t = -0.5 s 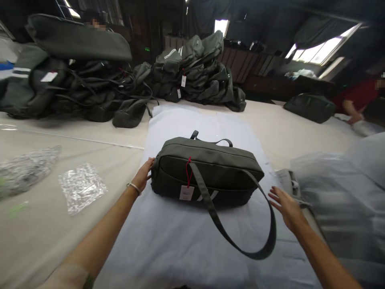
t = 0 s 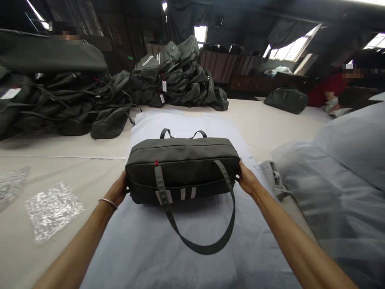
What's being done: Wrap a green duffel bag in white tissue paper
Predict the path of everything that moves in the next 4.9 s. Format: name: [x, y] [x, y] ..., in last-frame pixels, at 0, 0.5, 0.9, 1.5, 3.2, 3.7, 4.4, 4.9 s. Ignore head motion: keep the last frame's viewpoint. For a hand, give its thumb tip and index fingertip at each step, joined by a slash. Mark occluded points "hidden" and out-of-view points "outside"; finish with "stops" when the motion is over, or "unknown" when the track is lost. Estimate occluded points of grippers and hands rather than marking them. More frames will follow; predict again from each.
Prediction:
green duffel bag with white stripes and tag: [182, 170] [177, 171] [183, 172] [170, 179] [166, 171] [172, 174] [179, 177] [182, 176]
left hand: [131, 166]/[136, 172] [127, 168]/[133, 173] [122, 174]/[122, 173] [162, 182]/[169, 168] [177, 156]/[178, 133] unknown
right hand: [239, 158]/[231, 160] [228, 161]/[221, 162] [233, 167]/[230, 169] [217, 190]/[209, 173] [190, 139]/[194, 149] unknown

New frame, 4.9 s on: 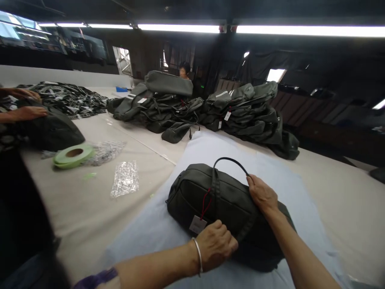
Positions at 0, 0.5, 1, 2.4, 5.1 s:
green duffel bag with white stripes and tag: [229, 215] [231, 216] [229, 210] [224, 212] [228, 236]
left hand: [236, 251]/[232, 246] [234, 255]/[240, 245] [223, 198]/[221, 200] [226, 166]/[219, 173] [181, 185]/[181, 173]
right hand: [250, 177]/[248, 176] [255, 183]/[250, 178] [252, 179]/[249, 179] [252, 187]/[247, 182] unknown

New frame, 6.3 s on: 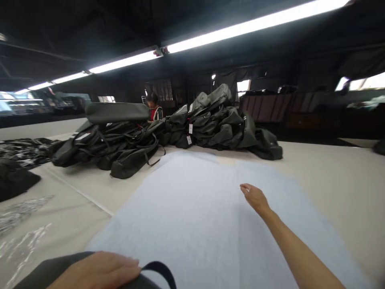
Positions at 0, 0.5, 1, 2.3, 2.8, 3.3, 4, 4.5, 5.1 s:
green duffel bag with white stripes and tag: hidden hidden [76, 285] hidden hidden hidden outside outside outside
white tissue paper sheet: [205, 233] [200, 225] [199, 214] outside outside outside outside outside outside
right hand: [244, 188]/[241, 186] [239, 188]/[242, 185] [240, 179]/[238, 179] unknown

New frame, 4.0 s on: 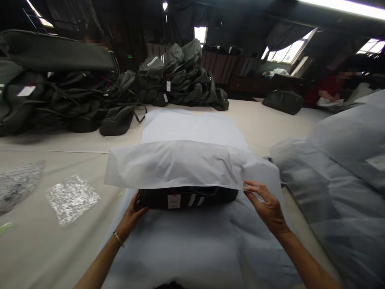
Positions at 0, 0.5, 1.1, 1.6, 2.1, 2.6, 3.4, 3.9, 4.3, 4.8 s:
green duffel bag with white stripes and tag: [188, 189] [194, 188] [195, 185] [197, 182] [202, 184] stops
white tissue paper sheet: [189, 169] [194, 164] [194, 158] [198, 158] [202, 168] [199, 169] [200, 168] [193, 170] [184, 165] [220, 202]
left hand: [147, 203]/[140, 188] [146, 202]/[144, 191] [145, 200]/[145, 187] [142, 199]/[141, 184] [154, 175]/[162, 171] [163, 188]/[161, 189] [198, 187]/[206, 170] [198, 185]/[204, 169] [188, 221]/[194, 204] outside
right hand: [247, 192]/[245, 190] [250, 193]/[250, 188] [244, 195]/[243, 191] [248, 196]/[246, 192] [250, 200]/[246, 195] [240, 195]/[235, 192] [248, 201]/[248, 188] [210, 184]/[212, 168] [211, 183]/[213, 167] [219, 283]/[219, 288]

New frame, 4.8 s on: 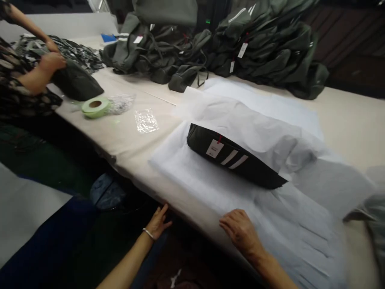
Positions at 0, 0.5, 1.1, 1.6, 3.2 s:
white tissue paper sheet: [253, 173] [251, 182] [252, 187] [250, 194] [244, 142]
left hand: [169, 203]/[165, 203] [166, 215]/[161, 222] [171, 220]/[171, 220] [179, 222]/[178, 221] [268, 159]/[288, 152]
right hand: [222, 222]/[221, 224] [213, 245]/[209, 238] [214, 233]/[211, 228] [218, 250]/[220, 230] [339, 185]/[325, 179]

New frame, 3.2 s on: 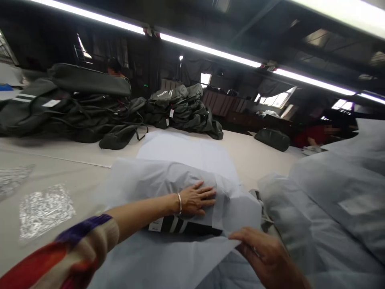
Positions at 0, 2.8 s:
white tissue paper sheet: [186, 201] [182, 192]
left hand: [206, 216]/[215, 202] [155, 160]/[152, 162]

